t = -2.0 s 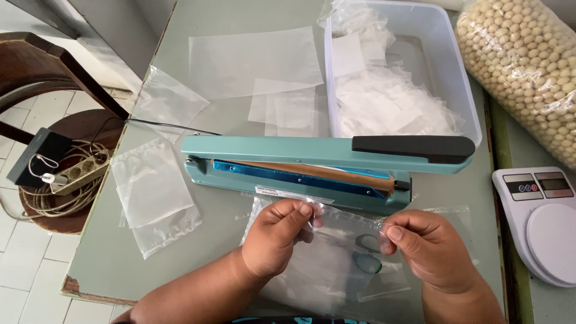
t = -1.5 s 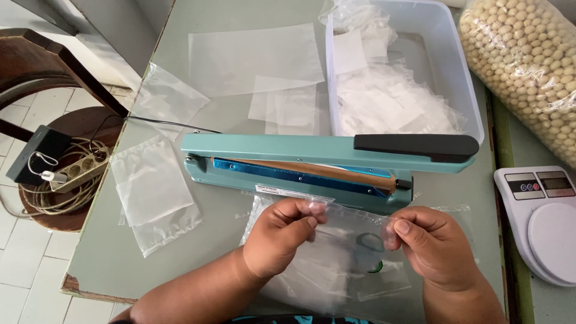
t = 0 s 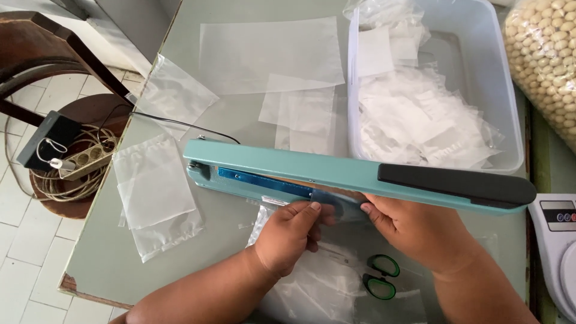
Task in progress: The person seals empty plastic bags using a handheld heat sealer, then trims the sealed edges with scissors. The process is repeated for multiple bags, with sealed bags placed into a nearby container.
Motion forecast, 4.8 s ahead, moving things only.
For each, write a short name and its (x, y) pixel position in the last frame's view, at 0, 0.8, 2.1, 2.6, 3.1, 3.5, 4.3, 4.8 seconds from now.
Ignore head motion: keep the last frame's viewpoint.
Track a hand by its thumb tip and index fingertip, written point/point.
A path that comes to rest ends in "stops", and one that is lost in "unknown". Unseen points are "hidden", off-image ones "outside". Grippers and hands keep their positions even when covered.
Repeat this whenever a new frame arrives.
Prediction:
teal heat sealer: (328, 178) (316, 182) (310, 185) stops
clear plastic bag: (335, 241) (339, 243) (341, 246) (339, 248) (340, 250) stops
right hand: (367, 206)/(364, 192) (438, 206)/(465, 193) (410, 219)/(423, 192) (412, 220)/(428, 192) (411, 220)/(427, 192) (410, 220)/(426, 191) stops

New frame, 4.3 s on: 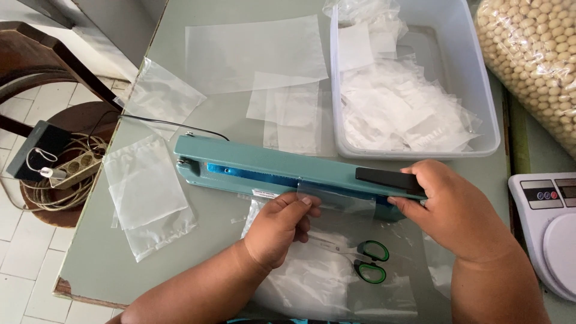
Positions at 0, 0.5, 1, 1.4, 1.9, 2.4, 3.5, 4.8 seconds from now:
teal heat sealer: (300, 175) (299, 175) (300, 174) (304, 171) (314, 169) stops
clear plastic bag: (329, 237) (329, 239) (329, 240) (330, 235) (331, 234) (334, 234) (335, 234) (332, 257)
left hand: (306, 200)/(319, 202) (307, 201)/(320, 203) (307, 204)/(320, 205) (308, 203)/(321, 204) (306, 203)/(321, 205) (306, 203)/(320, 204) (305, 204)/(320, 208) (294, 203)/(313, 210)
right hand: (396, 202)/(408, 173) (395, 201)/(406, 176) (395, 201)/(409, 171) (406, 185)/(447, 144) (408, 187)/(407, 193) (365, 205)/(365, 221) (371, 210)/(369, 222) (370, 234)/(371, 246)

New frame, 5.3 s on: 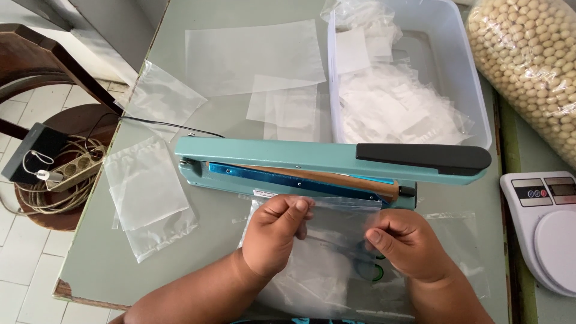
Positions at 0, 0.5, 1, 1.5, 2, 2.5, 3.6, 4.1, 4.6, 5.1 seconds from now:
clear plastic bag: (333, 255) (336, 260) (333, 259) (332, 259) (336, 262) (335, 259) (336, 234) (336, 234) (335, 230) (334, 229)
left hand: (301, 202)/(309, 210) (320, 218)/(322, 215) (312, 209)/(311, 220) (309, 208)/(316, 213) (317, 217)/(325, 216) (309, 216)/(321, 224) (317, 209)/(331, 208) (309, 202)/(328, 207) (305, 201)/(325, 204) (305, 200)/(323, 205)
right hand: (370, 231)/(371, 245) (374, 229)/(373, 240) (379, 225)/(368, 235) (378, 231)/(367, 235) (371, 229)/(366, 232) (374, 225)/(374, 235) (361, 205)/(363, 198) (402, 199)/(448, 159) (395, 190)/(416, 160) (390, 190)/(409, 171)

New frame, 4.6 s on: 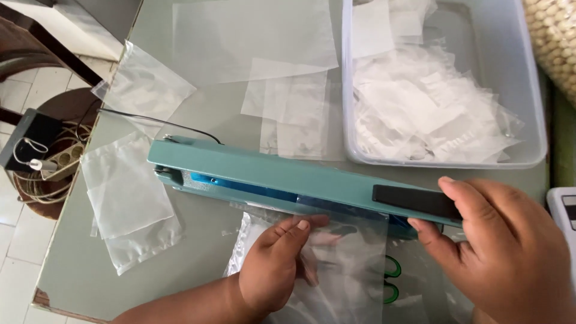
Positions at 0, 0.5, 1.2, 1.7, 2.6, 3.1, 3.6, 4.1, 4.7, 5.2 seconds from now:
teal heat sealer: (308, 187) (303, 188) (302, 186) (301, 187) (300, 186) (300, 187) (299, 187) (300, 186) (309, 189) (324, 188)
right hand: (418, 219)/(449, 183) (409, 215)/(437, 193) (408, 212)/(433, 193) (409, 216)/(433, 190) (407, 218)/(435, 201) (407, 221)/(430, 193) (407, 220)/(428, 192) (408, 220)/(428, 192) (426, 221)/(466, 184) (469, 269)/(457, 270)

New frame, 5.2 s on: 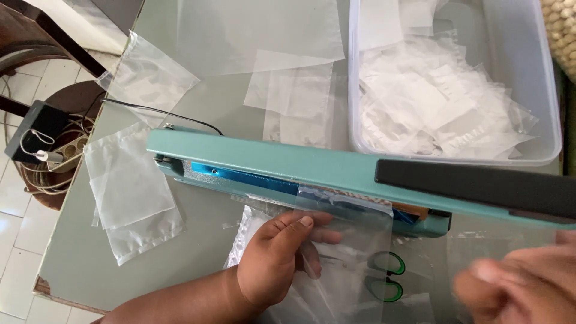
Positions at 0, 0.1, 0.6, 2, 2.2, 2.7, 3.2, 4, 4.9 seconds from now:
clear plastic bag: (342, 254) (343, 254) (341, 252) (354, 265) (356, 284) (332, 272) (264, 234) (228, 253) (236, 213)
green-handled scissors: (370, 272) (370, 272) (370, 272) (370, 272) (370, 272) (370, 272) (370, 272) (380, 281) (339, 305)
left hand: (307, 218)/(330, 220) (307, 217)/(331, 221) (307, 217)/(330, 220) (321, 248)/(339, 246) (332, 273)/(348, 272) outside/(340, 266) (310, 304)/(324, 305) (287, 303)/(282, 248) (279, 254)/(294, 245)
right hand: (476, 266)/(464, 266) (435, 259)/(442, 259) (398, 214)/(413, 198) (435, 261)/(419, 246) (406, 275)/(390, 239) (413, 261)/(414, 257) (358, 287)/(348, 262) (385, 298)/(375, 257) outside/(325, 289)

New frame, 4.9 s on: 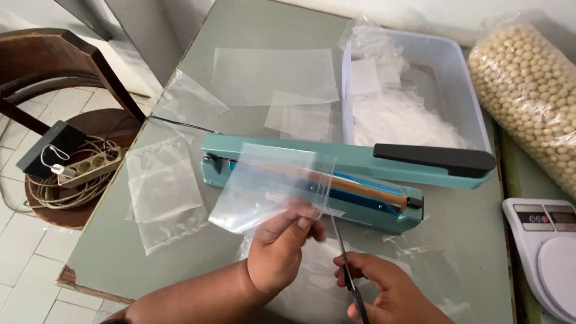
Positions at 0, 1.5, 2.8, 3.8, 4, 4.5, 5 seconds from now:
clear plastic bag: (273, 191) (267, 186) (265, 191) (274, 195) (274, 192) (277, 201) (284, 208)
green-handled scissors: (347, 270) (337, 263) (336, 259) (342, 262) (341, 259) (341, 262) (345, 263)
left hand: (305, 221)/(316, 215) (323, 220)/(314, 227) (324, 227)/(313, 227) (335, 237)/(328, 239) (326, 238)/(324, 229) (324, 227)/(325, 227) (328, 235)/(329, 230)
right hand: (350, 296)/(334, 263) (325, 289)/(325, 255) (323, 287)/(325, 252) (330, 295)/(330, 263) (328, 291)/(330, 261) (331, 298)/(329, 259) (339, 304)/(331, 261)

